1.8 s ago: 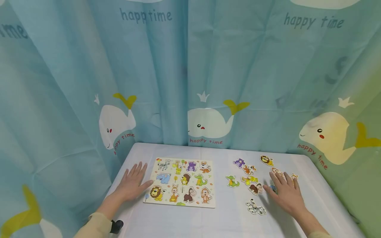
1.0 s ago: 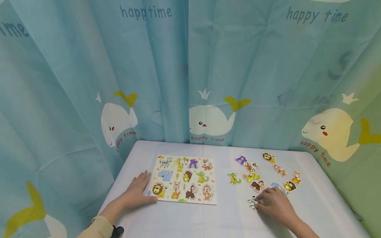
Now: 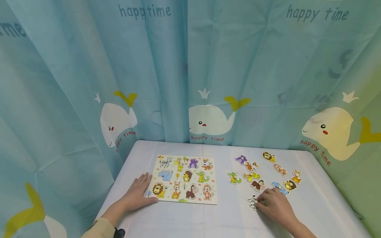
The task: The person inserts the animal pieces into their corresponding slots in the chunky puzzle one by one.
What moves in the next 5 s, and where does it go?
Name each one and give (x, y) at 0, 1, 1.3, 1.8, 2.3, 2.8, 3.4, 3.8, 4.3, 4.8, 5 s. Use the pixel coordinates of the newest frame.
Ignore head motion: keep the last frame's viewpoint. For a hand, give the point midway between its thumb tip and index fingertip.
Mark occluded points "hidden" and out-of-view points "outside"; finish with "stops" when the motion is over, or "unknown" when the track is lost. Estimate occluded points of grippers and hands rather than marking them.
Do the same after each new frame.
zebra puzzle piece: (254, 204) (250, 191) (240, 182) (211, 169) (190, 165) (174, 165) (167, 165) (165, 165) stops
right hand: (257, 206) (252, 193) (241, 183) (213, 171) (193, 164) (177, 163) (170, 163) (167, 162) stops

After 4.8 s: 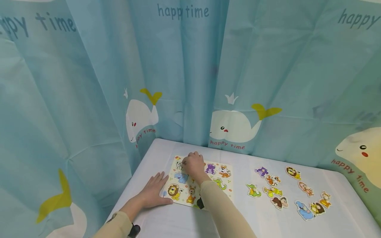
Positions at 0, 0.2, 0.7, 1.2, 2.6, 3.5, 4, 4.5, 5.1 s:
right hand: (182, 165) (182, 164) (182, 164) (185, 162) (263, 167) (282, 187) (276, 190) (274, 191) (273, 191)

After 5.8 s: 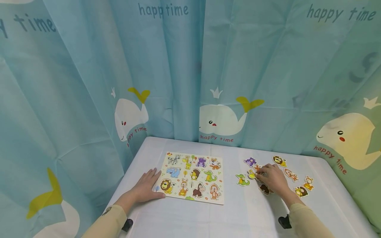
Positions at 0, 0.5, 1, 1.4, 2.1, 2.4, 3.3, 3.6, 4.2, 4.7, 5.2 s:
yellow giraffe puzzle piece: (254, 176) (253, 176) (253, 176) (249, 170) (219, 162) (209, 162) (195, 163) (191, 163) (188, 163) stops
right hand: (257, 177) (255, 178) (255, 178) (250, 170) (220, 162) (210, 161) (196, 162) (193, 162) (190, 162) stops

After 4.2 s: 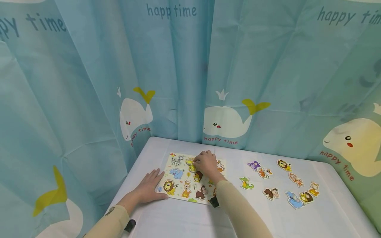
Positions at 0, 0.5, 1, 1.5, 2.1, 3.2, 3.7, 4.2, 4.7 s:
right hand: (193, 164) (193, 163) (192, 163) (192, 163) (192, 163) (192, 163) (194, 159) (198, 157) (212, 156)

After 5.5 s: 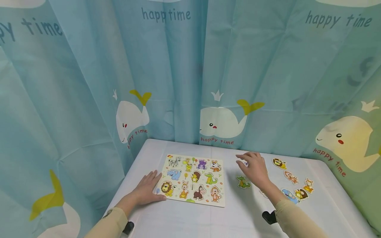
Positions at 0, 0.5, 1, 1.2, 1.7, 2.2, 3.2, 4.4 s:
right hand: (237, 160) (253, 159) (263, 160) (266, 161) (270, 163) (271, 166) (273, 171) (266, 172)

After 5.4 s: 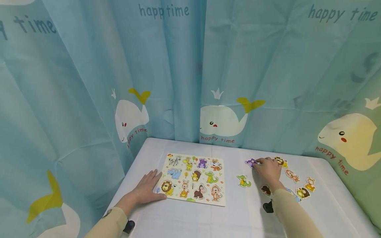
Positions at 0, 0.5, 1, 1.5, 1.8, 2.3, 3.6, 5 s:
purple hippo puzzle piece: (251, 163) (251, 163) (251, 162) (250, 163) (250, 163) (250, 162) (239, 157) (218, 158)
right hand: (257, 164) (255, 164) (254, 164) (254, 163) (254, 164) (254, 164) (241, 157) (218, 159)

